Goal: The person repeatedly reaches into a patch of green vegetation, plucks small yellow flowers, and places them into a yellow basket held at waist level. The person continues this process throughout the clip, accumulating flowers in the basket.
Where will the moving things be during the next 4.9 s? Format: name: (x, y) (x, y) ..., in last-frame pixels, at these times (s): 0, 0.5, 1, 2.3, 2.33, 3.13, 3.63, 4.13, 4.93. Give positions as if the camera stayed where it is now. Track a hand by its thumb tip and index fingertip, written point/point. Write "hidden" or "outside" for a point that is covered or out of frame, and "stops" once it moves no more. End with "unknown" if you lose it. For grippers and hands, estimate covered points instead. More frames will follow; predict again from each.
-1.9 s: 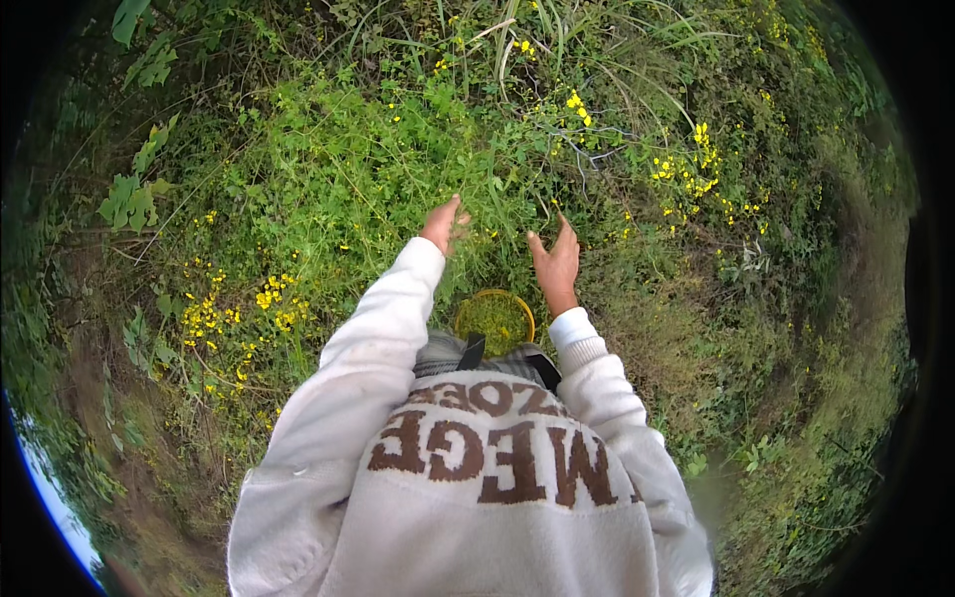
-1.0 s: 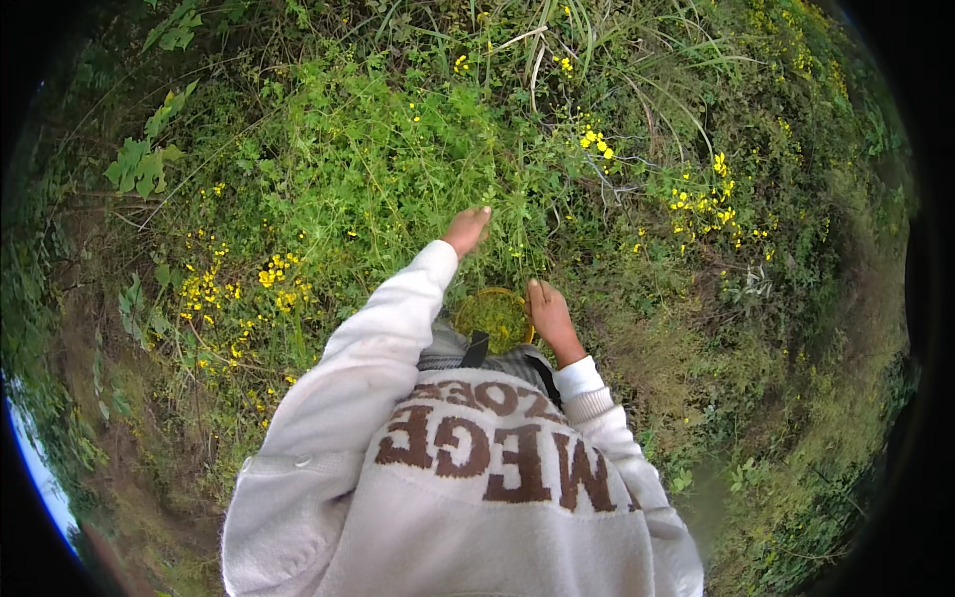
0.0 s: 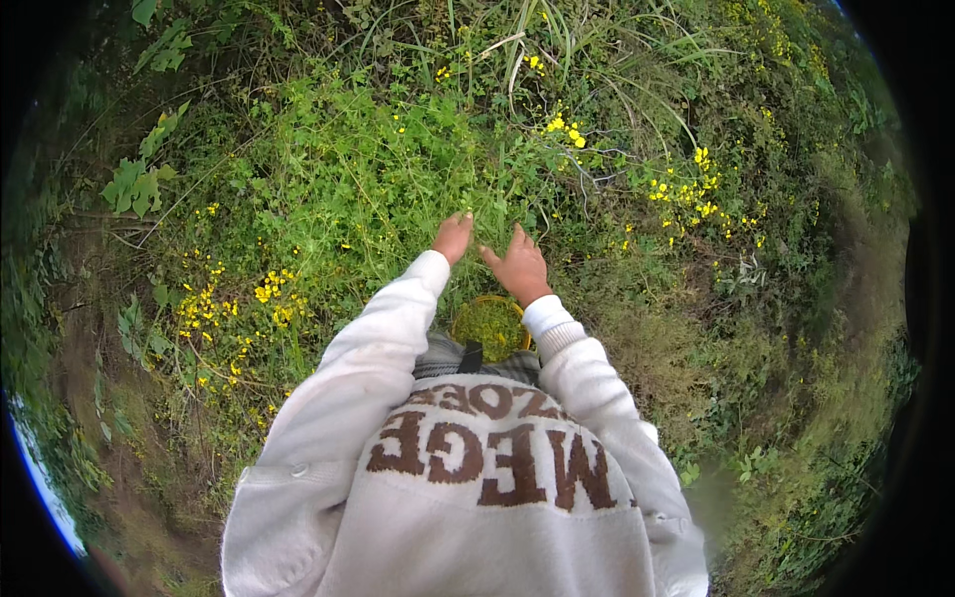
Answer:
cluster of yellow flowers: (567, 131) (567, 131) (567, 131) (501, 205) (510, 216) (449, 223) (506, 193) hidden hidden
left hand: (471, 212)/(461, 212) (463, 215)/(453, 217) (464, 209)/(463, 223) (472, 204)/(470, 212) (475, 202)/(473, 209) (490, 205)/(497, 210) (490, 199)/(490, 211) (496, 199)/(480, 209) (500, 223)/(473, 227)
right hand: (496, 248)/(524, 232) (497, 306)/(510, 313) (534, 214)/(527, 208) (495, 213)/(507, 210) (493, 214)/(506, 211) (485, 232)/(500, 205) (500, 200)/(498, 197) (530, 259)/(524, 267) (514, 279)/(514, 292)

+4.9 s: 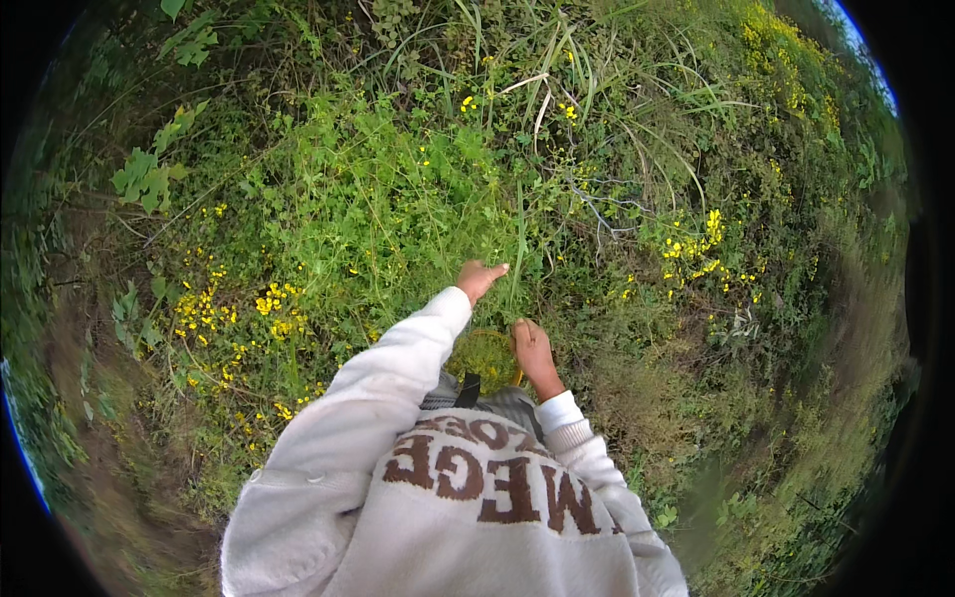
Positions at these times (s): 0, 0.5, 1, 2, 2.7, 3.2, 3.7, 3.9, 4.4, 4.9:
bunch of yellow flower sprigs: (569, 110) (569, 110) (569, 110) (495, 103) (448, 115) (447, 125) (461, 130) (475, 174) (577, 310) (560, 362)
left hand: (508, 265)/(480, 264) (500, 284)/(487, 286) (499, 297)/(478, 303) (497, 304)/(493, 308) (497, 300)/(482, 312) (503, 310)/(492, 310) (503, 284)/(497, 283) (504, 273)/(489, 277) (506, 242)/(486, 237) (507, 348)/(507, 325)
right hand: (516, 322)/(515, 334) (495, 246)/(492, 245) (518, 160)/(531, 164) (494, 120)/(504, 120) (461, 123)/(475, 106) (460, 137)/(470, 134) (470, 141)/(477, 143) (479, 186)/(481, 187) (570, 283)/(569, 299) (561, 318)/(551, 334)

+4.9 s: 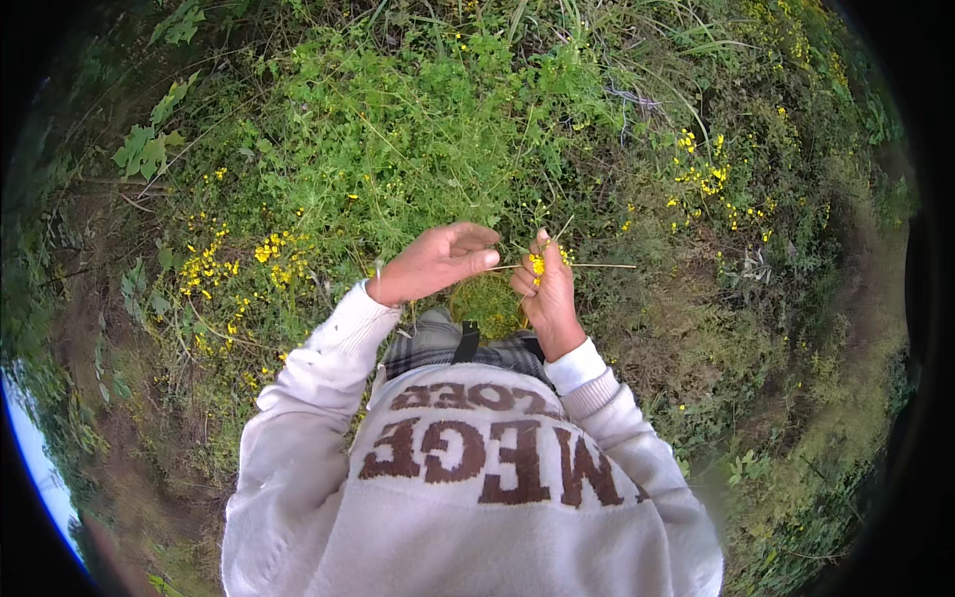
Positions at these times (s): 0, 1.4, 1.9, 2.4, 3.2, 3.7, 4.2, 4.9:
bunch of yellow flower sprigs: (539, 266) (513, 275) (500, 286) (489, 303) (493, 302) (554, 269) (566, 284) (571, 302)
left hand: (487, 258)/(490, 241) (508, 304)/(489, 300) (437, 254)/(451, 262) (475, 281)/(481, 277) (436, 242)/(438, 243) (486, 307)/(480, 308) (471, 306)/(467, 308) (482, 322)/(482, 325)
right hand: (547, 233)/(538, 251) (520, 255)/(515, 272) (481, 286)/(480, 291) (475, 293)/(477, 306) (481, 288)/(485, 302) (543, 257)/(540, 271) (562, 270)/(557, 288) (565, 287)/(561, 302)

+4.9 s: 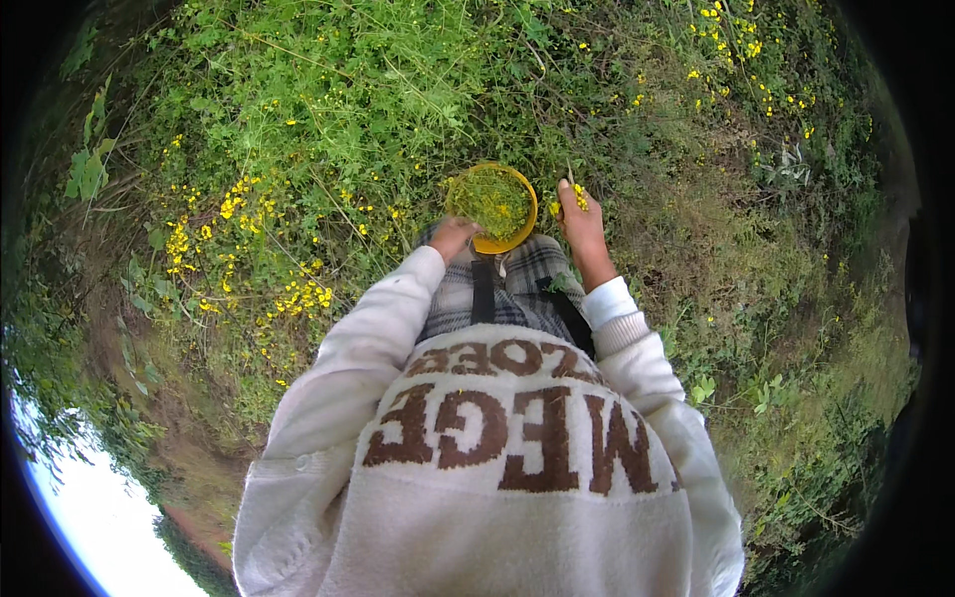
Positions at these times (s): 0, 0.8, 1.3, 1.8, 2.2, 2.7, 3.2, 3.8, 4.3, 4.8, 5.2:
bunch of yellow flower sprigs: (575, 197) (530, 165) (554, 182) hidden hidden hidden hidden hidden hidden hidden hidden
green sprig with small yellow buds: hidden hidden hidden hidden hidden hidden hidden hidden outside outside (297, 72)
left hand: (475, 225)/(478, 227) (488, 235)/(479, 253) (419, 238)/(414, 261) (378, 228)/(382, 252) (374, 219)/(385, 234) (310, 176)/(300, 165) (333, 153)/(334, 148) (358, 66)/(370, 68) outside outside (316, 56)/(314, 54)
right hand: (564, 181)/(561, 200) (547, 136)/(532, 154) (570, 157)/(559, 174) (517, 211)/(515, 221) (529, 209)/(526, 225) (504, 169)/(497, 175) (517, 148)/(494, 159) (526, 158)/(507, 173) (525, 211)/(508, 217) (494, 200)/(481, 211) (460, 194)/(453, 206)

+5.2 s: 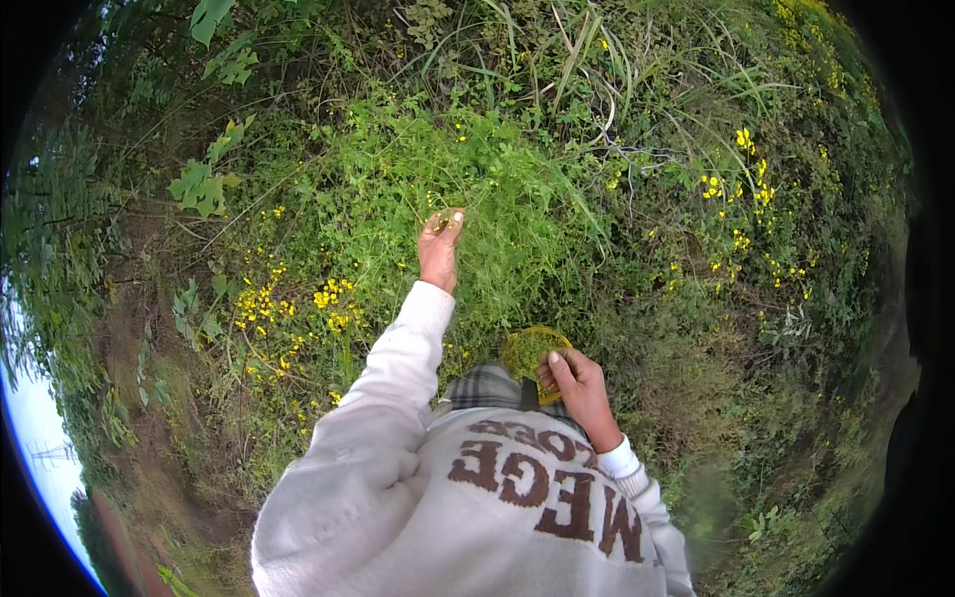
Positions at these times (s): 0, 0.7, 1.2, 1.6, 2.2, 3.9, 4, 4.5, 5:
green sprig with small yellow buds: (440, 221) (535, 228) (561, 229) (548, 239) hidden hidden hidden hidden hidden
left hand: (459, 214)/(456, 211) (531, 233)/(529, 226) (548, 240)/(545, 238) (545, 248)/(539, 244) (528, 246)/(526, 245) (465, 189)/(452, 212) (487, 260)/(479, 287) (542, 386)/(528, 411) (546, 392)/(538, 387)
right hand: (554, 354)/(543, 362) (532, 244)/(543, 220) (545, 225)/(551, 218) (555, 230)/(550, 249) (596, 263)/(580, 283) (586, 354)/(570, 369) (579, 350)/(562, 361) (559, 372)/(561, 382) (585, 375)/(578, 383)

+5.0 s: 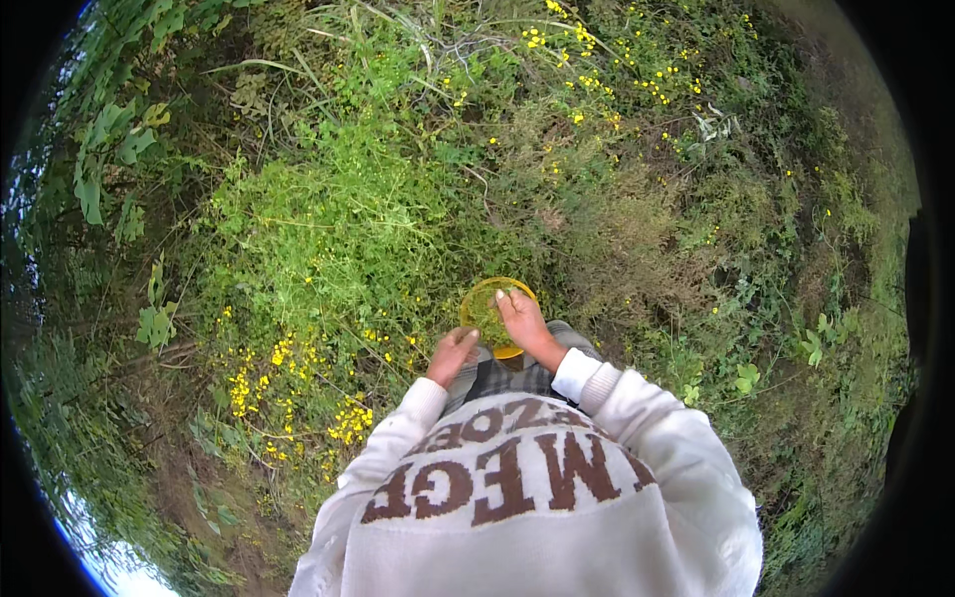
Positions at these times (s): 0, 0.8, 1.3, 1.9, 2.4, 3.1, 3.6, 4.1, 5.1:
dry brown weed: (619, 246) (619, 246) (619, 246) (619, 246) (619, 246) (600, 216) (498, 145) (257, 268) (238, 172)
left hand: (474, 331)/(473, 331) (447, 324)/(458, 328) (436, 310)/(447, 314) (427, 302)/(439, 304) (437, 293)/(448, 293) (501, 259)/(517, 194) (447, 228)/(432, 214) (269, 246)/(282, 252) (246, 162)/(260, 167)
right hand: (497, 295)/(500, 306) (490, 298)/(496, 301) (549, 242)/(563, 210) (586, 292)/(581, 299) (572, 235)/(567, 225) (529, 279)/(520, 268) (503, 272)/(494, 250) (499, 286)/(492, 275) (318, 265)/(343, 247)

